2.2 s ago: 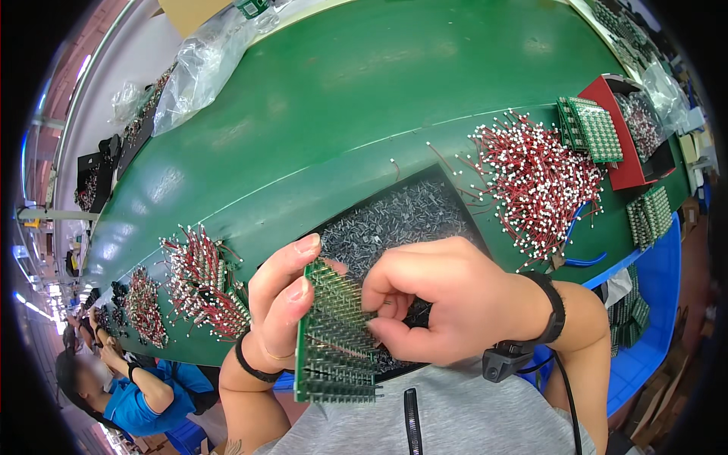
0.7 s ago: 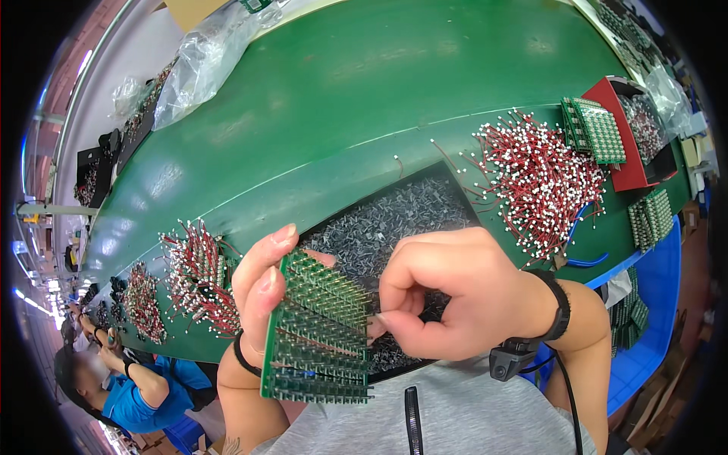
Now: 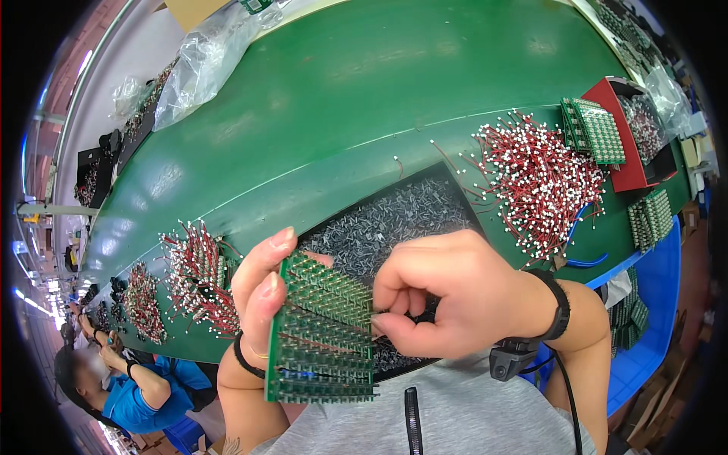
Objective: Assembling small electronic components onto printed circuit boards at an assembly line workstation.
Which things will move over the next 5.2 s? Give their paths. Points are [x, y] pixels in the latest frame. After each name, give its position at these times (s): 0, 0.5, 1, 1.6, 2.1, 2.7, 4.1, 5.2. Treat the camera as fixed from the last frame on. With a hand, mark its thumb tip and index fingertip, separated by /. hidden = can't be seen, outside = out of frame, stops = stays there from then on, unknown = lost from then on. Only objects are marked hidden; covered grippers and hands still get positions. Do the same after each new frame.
green circuit board with metal pins: [322, 333] [329, 323] [336, 327] [331, 326] [347, 327] [342, 328] [356, 328] [366, 330]
left hand: [262, 288]/[279, 228] [299, 288]/[288, 242] [317, 289]/[302, 268] [314, 288]/[293, 265] [324, 302]/[311, 238] [330, 304]/[316, 247] [335, 309]/[340, 250] [382, 315]/[357, 281]
right hand: [384, 318]/[394, 305] [386, 324]/[396, 309] [390, 329]/[396, 315] [396, 328]/[398, 316] [392, 329]/[397, 315] [394, 327]/[398, 316] stops

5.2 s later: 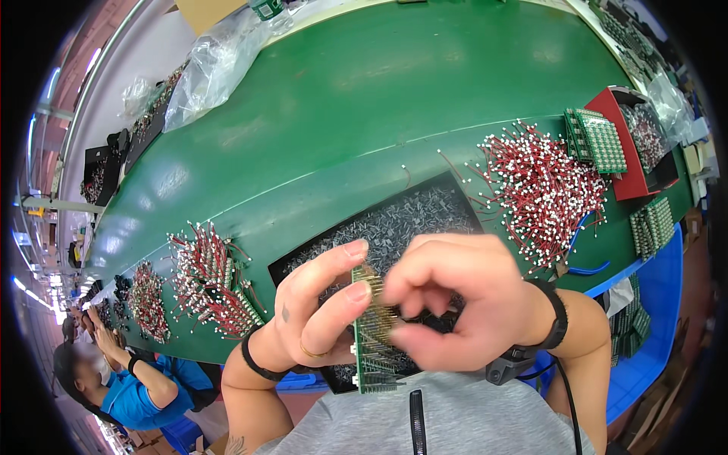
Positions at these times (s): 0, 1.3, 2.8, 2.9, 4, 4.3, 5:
green circuit board with metal pins: [373, 331] [382, 327] [366, 322] [366, 322] [357, 323] [356, 323] [349, 318]
left hand: [389, 317]/[367, 283] [375, 312]/[372, 288] [395, 355]/[381, 295] [395, 355]/[381, 294] [394, 358]/[366, 294] [392, 358]/[360, 293] [389, 359]/[350, 289]
right hand: [397, 324]/[410, 310] [405, 326]/[415, 312] [397, 338]/[395, 333] [398, 337]/[395, 332] [396, 336]/[401, 334] [390, 343]/[399, 333] [390, 342]/[397, 330]

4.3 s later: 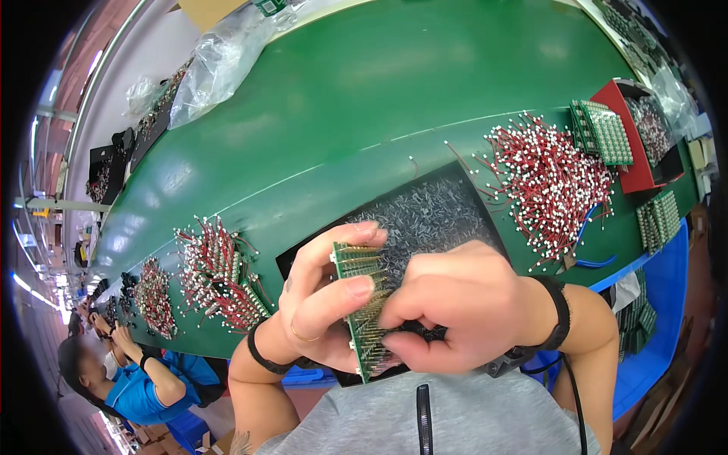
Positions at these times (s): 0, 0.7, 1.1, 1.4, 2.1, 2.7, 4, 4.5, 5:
green circuit board with metal pins: [364, 314] [358, 308] [364, 306] [356, 307] [359, 306] [354, 309] [340, 312] [336, 312] [331, 310]
left hand: [400, 350]/[368, 282] [397, 351]/[359, 278] [401, 348]/[371, 272] [401, 347]/[363, 272] [402, 345]/[363, 279] [396, 353]/[347, 274] [393, 364]/[320, 283] [394, 364]/[313, 286] [390, 365]/[305, 287]
right hand: [399, 333]/[408, 323] [399, 332]/[406, 319] [402, 321]/[404, 320] [400, 317]/[395, 314] [398, 319]/[390, 311] [398, 321]/[402, 315] stops

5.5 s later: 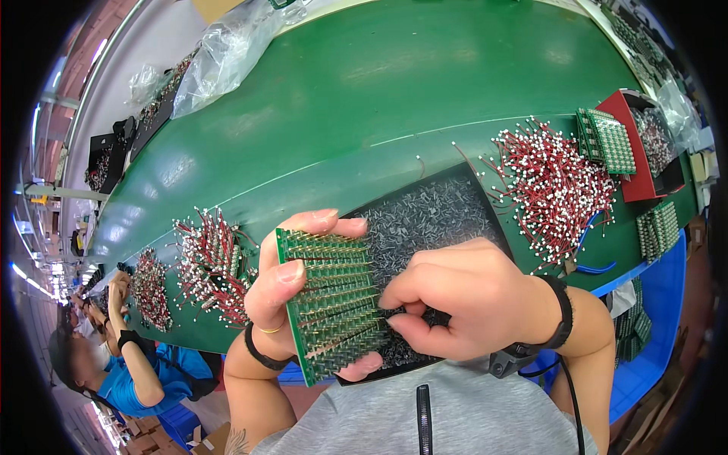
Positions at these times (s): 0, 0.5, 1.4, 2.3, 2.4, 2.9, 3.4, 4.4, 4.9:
green circuit board with metal pins: [331, 304] [336, 304] [325, 300] [334, 298] [339, 299] [347, 299] [358, 292] [369, 283] [384, 277]
left hand: [392, 358]/[298, 277] [393, 358]/[303, 273] [387, 357]/[280, 267] [393, 358]/[294, 261] [396, 360]/[304, 266] [401, 363]/[325, 261] [387, 337]/[347, 253] [407, 343]/[360, 234] [413, 320]/[379, 227]
right hand: [403, 317]/[406, 306] [404, 318]/[411, 307] [403, 330]/[404, 320] [406, 331]/[406, 321] [406, 333]/[405, 322] [408, 333]/[411, 327] [412, 330]/[416, 325] [411, 329]/[419, 322] [422, 320]/[421, 313]

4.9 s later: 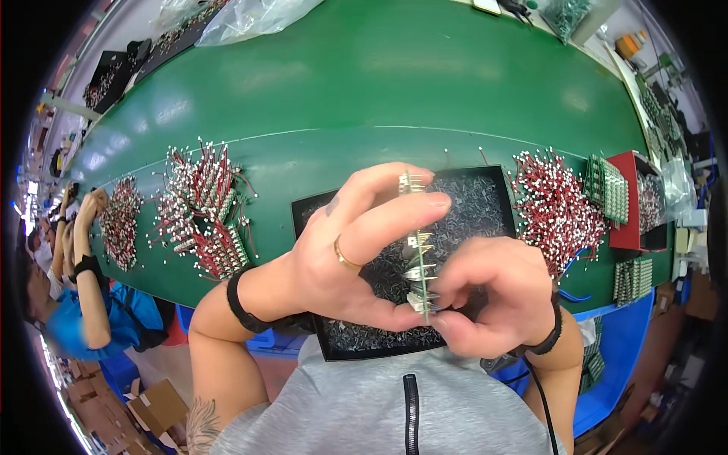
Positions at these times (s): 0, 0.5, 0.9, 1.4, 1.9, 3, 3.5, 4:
green circuit board with metal pins: [417, 250] [429, 256] [433, 257] [423, 260] [406, 266] [400, 269] [388, 258] [355, 243]
left hand: [424, 302]/[440, 197] [425, 300]/[455, 209] [427, 303]/[454, 215] [420, 300]/[452, 220] [417, 313]/[435, 232] [410, 326]/[424, 229] [409, 325]/[412, 217] [366, 358]/[334, 150]
right hand: [441, 301]/[449, 292] [448, 312]/[459, 294] [448, 320]/[462, 303] [446, 314]/[454, 298] [441, 311]/[456, 307] [419, 321]/[444, 312] [421, 314]/[456, 307] [422, 309]/[433, 298]

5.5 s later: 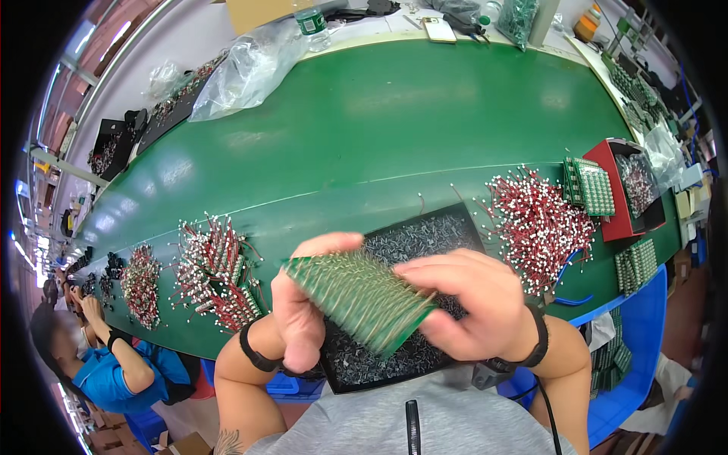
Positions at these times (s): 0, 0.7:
green circuit board with metal pins: [358, 299] [359, 269]
left hand: [327, 354]/[348, 238] [340, 316]/[330, 293]

